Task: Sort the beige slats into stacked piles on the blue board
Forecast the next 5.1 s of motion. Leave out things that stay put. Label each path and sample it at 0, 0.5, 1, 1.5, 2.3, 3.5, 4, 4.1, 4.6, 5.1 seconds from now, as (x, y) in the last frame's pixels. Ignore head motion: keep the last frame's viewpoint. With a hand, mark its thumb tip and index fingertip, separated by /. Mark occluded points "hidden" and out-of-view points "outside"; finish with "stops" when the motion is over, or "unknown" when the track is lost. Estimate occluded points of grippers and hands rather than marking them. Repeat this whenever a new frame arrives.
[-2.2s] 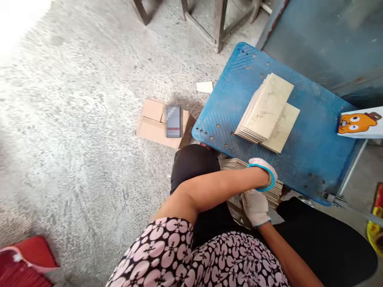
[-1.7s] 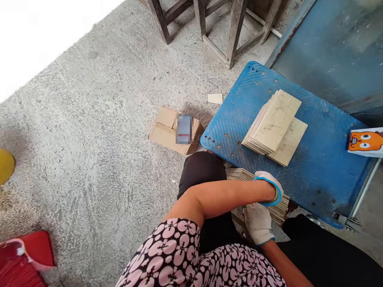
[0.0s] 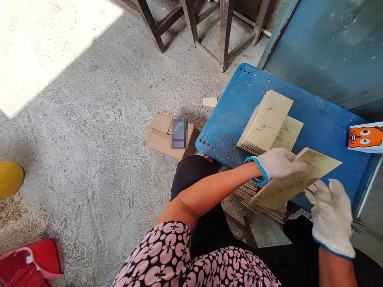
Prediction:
beige wooden slat: (296, 179) (295, 174) (301, 142) (290, 132) (287, 132) (286, 138) stops
left hand: (309, 167)/(286, 172) (304, 157)/(289, 168) (301, 173)/(289, 161) (263, 194)/(265, 190) (264, 199)/(268, 195) unknown
right hand: (313, 188)/(319, 177) (267, 185)/(303, 178) (282, 149)/(310, 147) (272, 139)/(302, 138) (271, 140)/(297, 138) (253, 208)/(251, 207) (251, 209)/(250, 206) (249, 209)/(249, 211) (251, 208)/(247, 209) (287, 200)/(284, 197)

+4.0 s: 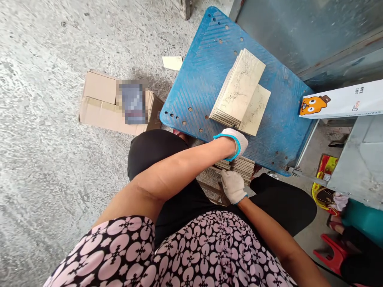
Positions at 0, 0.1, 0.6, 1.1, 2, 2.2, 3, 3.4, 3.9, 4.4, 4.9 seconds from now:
beige wooden slat: hidden hidden hidden (236, 164) (256, 146) (268, 132) (257, 103) (257, 102) (257, 102) (253, 111) (253, 111)
right hand: (223, 177)/(223, 175) (222, 177)/(222, 179) (224, 176)/(221, 178) (254, 163)/(252, 162) (238, 155)/(265, 145) (252, 135)/(269, 133) (242, 109)/(264, 107) (241, 107)/(263, 107) (244, 107)/(262, 107) (302, 122)/(282, 126) (294, 161)/(271, 150)

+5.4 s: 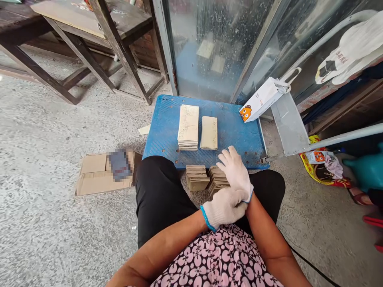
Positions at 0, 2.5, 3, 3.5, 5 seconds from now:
beige wooden slat: hidden hidden hidden (206, 169) (205, 121)
right hand: (237, 155)/(226, 147) (223, 166)/(223, 168) (213, 184)/(212, 181) (218, 166)/(213, 171) unknown

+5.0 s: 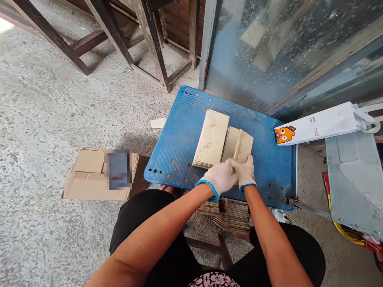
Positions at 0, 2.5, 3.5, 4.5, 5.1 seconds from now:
beige wooden slat: (242, 150) (230, 154) stops
left hand: (237, 177)/(231, 169) (222, 186)/(219, 183) (221, 193)/(221, 189) (220, 206)/(218, 200) (232, 209)/(227, 208)

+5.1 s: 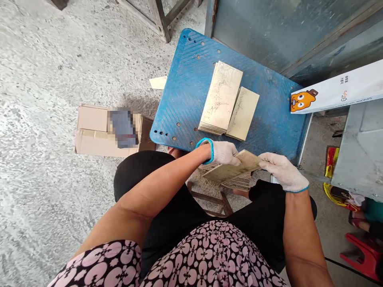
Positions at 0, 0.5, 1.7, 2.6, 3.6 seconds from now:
beige wooden slat: (233, 167) (239, 147) (246, 108) (243, 110) (243, 110)
left hand: (238, 168)/(232, 167) (244, 135)/(235, 141) (232, 160)/(230, 156) (230, 149)/(227, 148) (227, 157)/(228, 151)

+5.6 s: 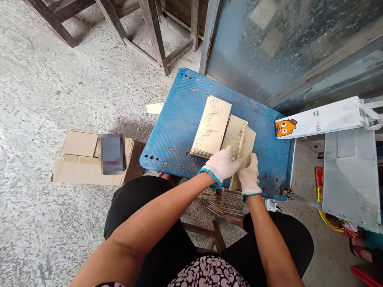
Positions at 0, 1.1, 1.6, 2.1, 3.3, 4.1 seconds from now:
beige wooden slat: (244, 153) (236, 134) (236, 138) stops
left hand: (242, 163)/(234, 158) (221, 192)/(221, 190) unknown
right hand: (233, 160)/(251, 152) (224, 141)/(243, 138) (236, 152)/(236, 154) (215, 210)/(214, 199) (215, 209)/(211, 208) (216, 198)/(246, 177)

